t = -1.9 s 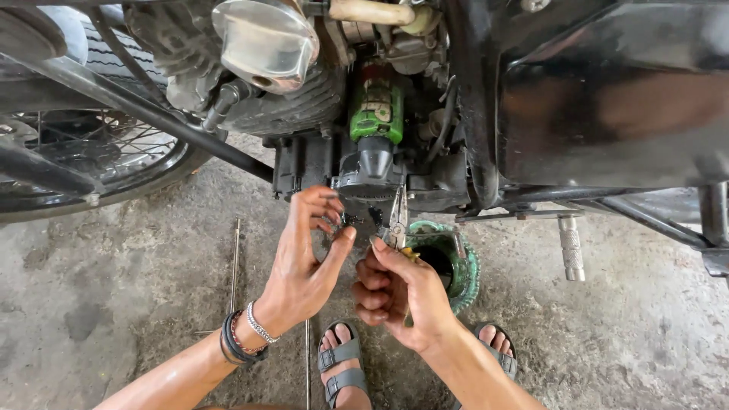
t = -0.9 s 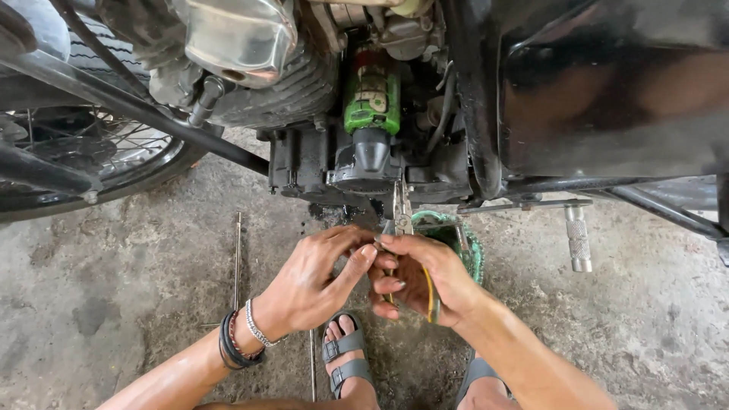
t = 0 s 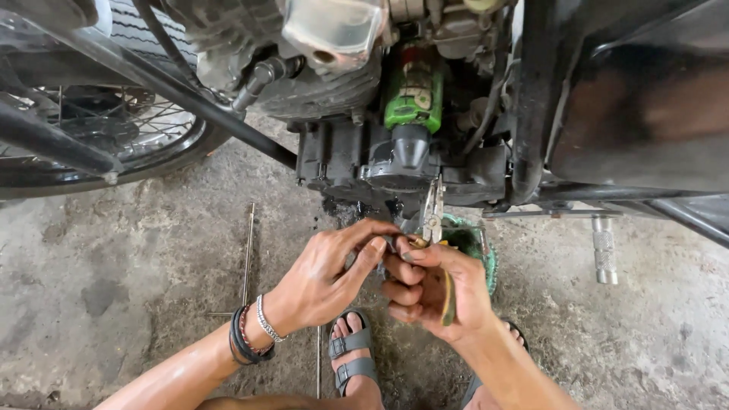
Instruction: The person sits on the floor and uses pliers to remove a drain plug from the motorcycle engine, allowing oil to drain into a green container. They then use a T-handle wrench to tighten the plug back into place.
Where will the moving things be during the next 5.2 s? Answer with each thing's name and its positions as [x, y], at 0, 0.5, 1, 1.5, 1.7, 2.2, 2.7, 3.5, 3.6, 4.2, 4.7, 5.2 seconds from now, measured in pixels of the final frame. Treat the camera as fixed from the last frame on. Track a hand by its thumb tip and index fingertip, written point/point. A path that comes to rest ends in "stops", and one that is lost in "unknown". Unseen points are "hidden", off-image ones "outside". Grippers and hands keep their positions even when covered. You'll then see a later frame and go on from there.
yellow-handled pliers: [432, 237] [429, 240] [438, 241] [450, 238] [461, 236] [423, 305] [504, 306] [405, 238] [406, 237] stops
left hand: [383, 243]/[401, 238] [366, 232]/[363, 174] [361, 225]/[360, 170] [370, 193]/[363, 168] [372, 190]/[365, 167] [386, 206]/[384, 157] [375, 177]/[371, 164] [373, 172]/[363, 167] [373, 172]/[363, 167] [370, 175]/[361, 171] [374, 177]/[365, 171] [376, 174]/[363, 169]
right hand: [409, 257]/[418, 266] [402, 253]/[417, 267] [421, 257]/[430, 270] [436, 255]/[458, 266] [454, 259]/[470, 261] [417, 322]/[414, 319] [510, 323]/[529, 334] [400, 241]/[391, 259] [401, 240]/[392, 259] [404, 241]/[395, 262] [402, 240]/[401, 255] [398, 248]/[398, 242]

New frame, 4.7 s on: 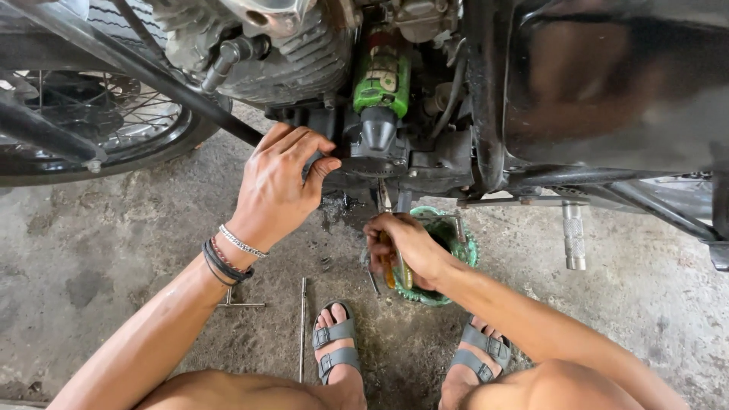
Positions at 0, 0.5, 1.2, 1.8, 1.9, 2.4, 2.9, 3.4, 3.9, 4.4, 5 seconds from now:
yellow-handled pliers: [388, 225] [386, 222] [375, 273] [430, 322] [426, 326] [428, 349] [381, 337] stops
metal T-handle wrench: [303, 335] [303, 335] [303, 335] [303, 335] [303, 335] [303, 335] [303, 335] [299, 326] [246, 297] [242, 304] [255, 287]
left hand: [339, 160]/[330, 154] [341, 157]/[328, 152] [342, 158]/[331, 151] [336, 164]/[331, 148] [331, 166]/[329, 149] [304, 204]/[295, 183] [311, 305]/[296, 295] [305, 324]/[295, 325] [285, 294]/[287, 291] [292, 307]/[292, 292] [239, 325]/[273, 306]
right hand: [372, 225]/[372, 240] [369, 233]/[369, 227] [361, 292]/[378, 283] [419, 332]/[407, 323] [420, 344]/[412, 333] [416, 349]/[401, 333] [413, 344]/[410, 350] [464, 303]/[455, 308] [332, 321]/[328, 313] [297, 274]/[293, 268] [329, 219]/[332, 220]

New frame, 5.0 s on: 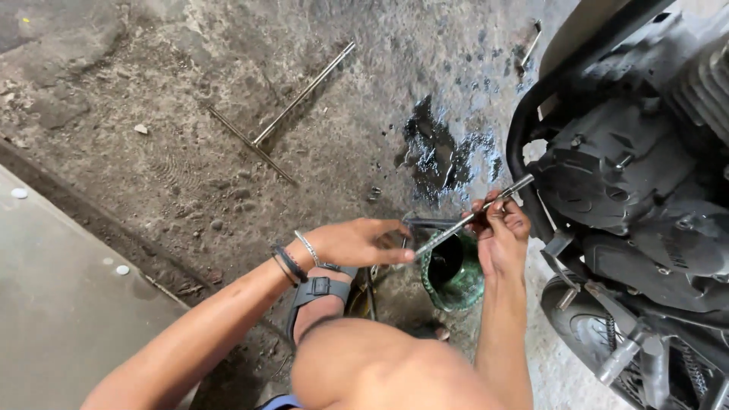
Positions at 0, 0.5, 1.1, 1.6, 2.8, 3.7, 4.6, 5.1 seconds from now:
metal T-handle wrench: [456, 229] [450, 265] [455, 244] [453, 252] [458, 278] [588, 327] [543, 289] [550, 290]
left hand: [417, 253]/[410, 239] [422, 144]/[371, 134] [426, 333]/[404, 287] [442, 325]/[411, 292] [424, 334]/[439, 325] outside/[468, 340] [438, 312]/[440, 318] [474, 329]/[464, 313]
right hand: [499, 201]/[491, 199] [479, 233]/[472, 228] [487, 219]/[486, 218] [472, 215]/[472, 215] [479, 220]/[469, 216] [522, 245]/[509, 251] [530, 242]/[513, 228] [536, 237]/[522, 222]

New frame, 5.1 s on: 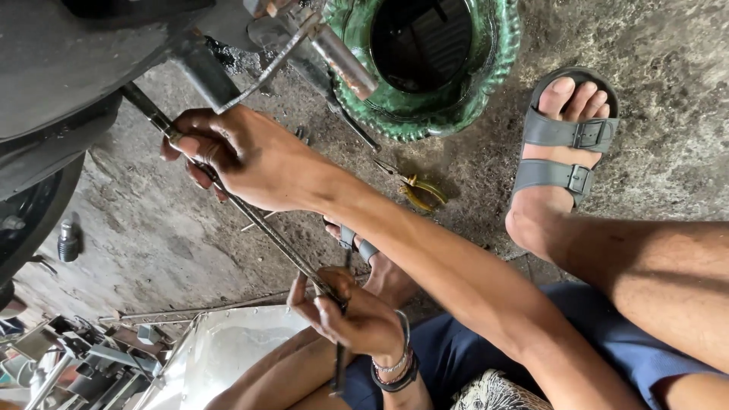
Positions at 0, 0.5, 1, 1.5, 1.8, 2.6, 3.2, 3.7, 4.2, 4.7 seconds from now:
metal T-handle wrench: [243, 205] [250, 214] [249, 252] [248, 263] [269, 272] [256, 250] [195, 321] [252, 242] [256, 206] [262, 206]
left hand: [321, 298]/[311, 281] [341, 266]/[300, 264] [347, 298]/[286, 280] [352, 298]/[276, 278] [336, 297]/[338, 306] [346, 294]/[349, 297] [328, 318]/[322, 323] [328, 305]/[343, 319] [309, 300]/[334, 299] [333, 260]/[332, 275]
right hand: [178, 146]/[168, 156] [187, 147]/[172, 164] [225, 197]/[252, 142] [382, 359]/[409, 361] [377, 373]/[411, 374] [329, 352]/[374, 367] outside [228, 290]/[238, 284] [250, 209]/[249, 216] [239, 209]/[234, 213]

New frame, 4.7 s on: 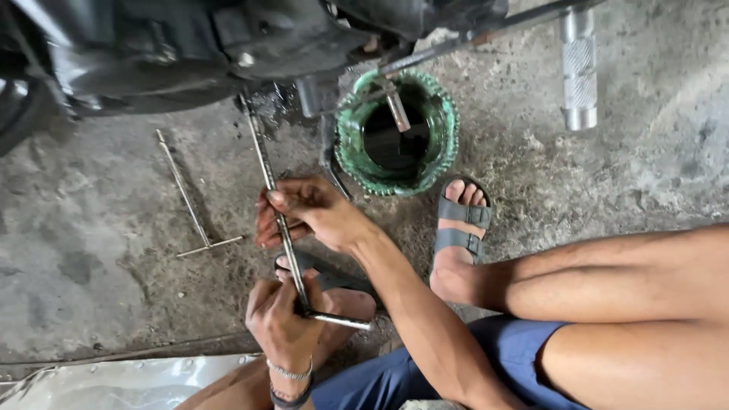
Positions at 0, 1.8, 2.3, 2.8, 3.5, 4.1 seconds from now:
metal T-handle wrench: [277, 211] [268, 233] [278, 220] [279, 217] [271, 237] [255, 223]
left hand: [313, 271]/[304, 287] [282, 354]/[259, 327] [274, 312]/[306, 311] [318, 318]/[302, 312] outside/[354, 384] [275, 286]/[292, 294]
right hand: [272, 202]/[260, 207] [245, 334]/[248, 333] [284, 240]/[266, 245] [282, 247]/[278, 248] [261, 248]/[265, 243] [258, 225]/[242, 217]

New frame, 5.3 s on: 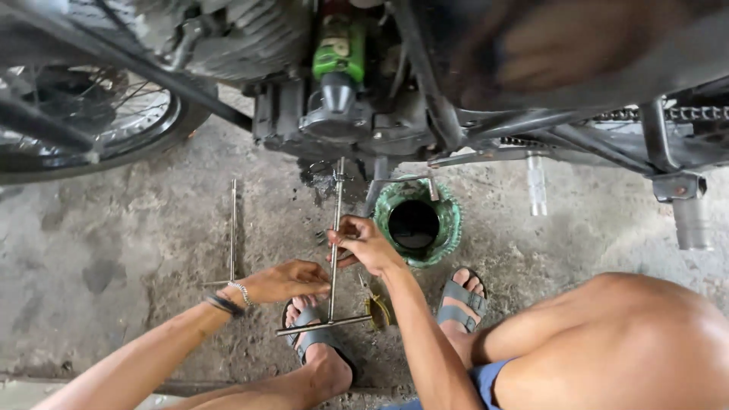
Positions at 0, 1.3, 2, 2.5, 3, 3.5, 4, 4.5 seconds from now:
left hand: [330, 292]/[328, 291] [340, 289]/[338, 291] [332, 282]/[330, 286] [334, 287]/[334, 286] [333, 292]/[334, 290] [331, 277]/[328, 273] [337, 288]/[330, 283] [339, 289]/[342, 284]
right hand: [324, 231]/[333, 235] [333, 228]/[335, 221] [326, 230]/[323, 217] [320, 228]/[322, 220] [323, 226]/[325, 218] [327, 228]/[329, 214] [333, 224]/[334, 210] [326, 226]/[328, 218]

